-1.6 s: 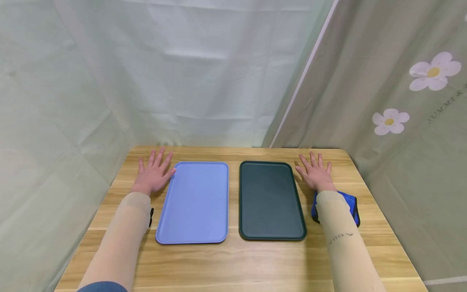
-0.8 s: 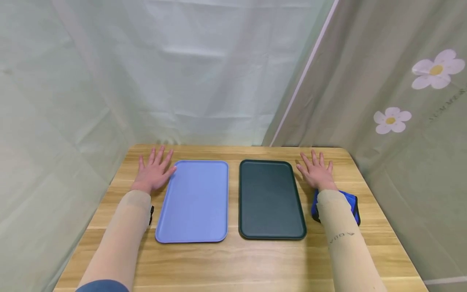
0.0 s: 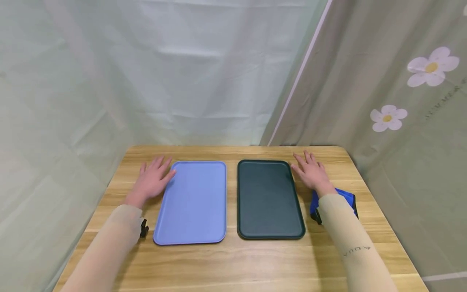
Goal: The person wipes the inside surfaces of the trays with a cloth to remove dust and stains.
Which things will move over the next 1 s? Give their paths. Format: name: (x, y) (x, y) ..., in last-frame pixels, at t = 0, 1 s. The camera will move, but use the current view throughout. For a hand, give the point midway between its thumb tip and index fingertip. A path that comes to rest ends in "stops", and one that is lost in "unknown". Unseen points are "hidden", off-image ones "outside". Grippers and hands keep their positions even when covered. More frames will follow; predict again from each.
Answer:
left hand: (164, 163) (152, 187)
right hand: (286, 159) (298, 170)

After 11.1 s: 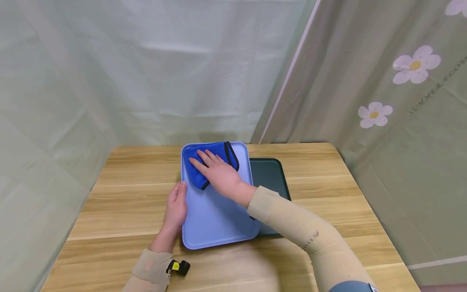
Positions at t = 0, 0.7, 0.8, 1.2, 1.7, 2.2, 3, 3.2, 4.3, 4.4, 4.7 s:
folded blue cloth with black trim: (210, 164) (218, 162) (218, 162) (221, 161) (221, 161) (216, 162) (210, 163) (207, 165) (201, 166) (200, 166) hidden
right hand: (191, 166) (205, 165) (205, 165) (207, 166) (206, 167) (201, 167) (195, 168) (191, 170) (182, 172) (182, 172) unknown

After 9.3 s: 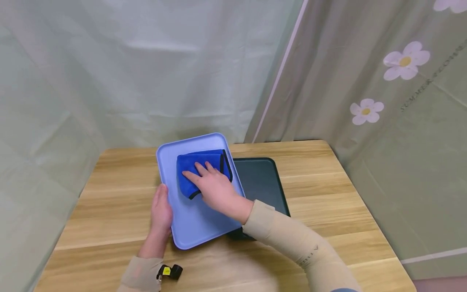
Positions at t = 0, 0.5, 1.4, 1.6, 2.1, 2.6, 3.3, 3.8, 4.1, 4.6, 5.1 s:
folded blue cloth with black trim: (203, 173) (192, 177) (190, 180) (191, 178) (206, 170) (208, 170) (194, 178) (189, 182) (188, 182) (191, 179) (204, 174)
right hand: (184, 181) (174, 188) (174, 194) (178, 191) (191, 182) (191, 180) (178, 190) (173, 196) (170, 196) (175, 193) (186, 185)

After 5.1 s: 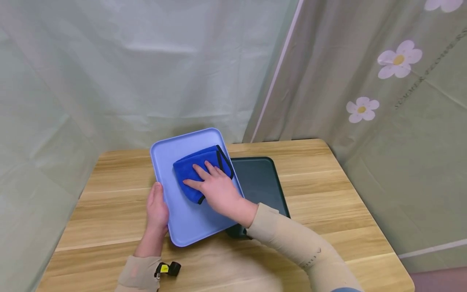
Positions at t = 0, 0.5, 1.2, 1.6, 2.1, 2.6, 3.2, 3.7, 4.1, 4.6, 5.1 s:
folded blue cloth with black trim: (203, 174) (205, 172) (198, 178) (193, 182) (188, 185) (193, 181) (202, 177) (207, 177) (205, 177) (198, 181) (192, 188)
right hand: (186, 184) (187, 183) (179, 188) (174, 194) (169, 198) (177, 193) (185, 188) (189, 187) (186, 188) (179, 193) (175, 200)

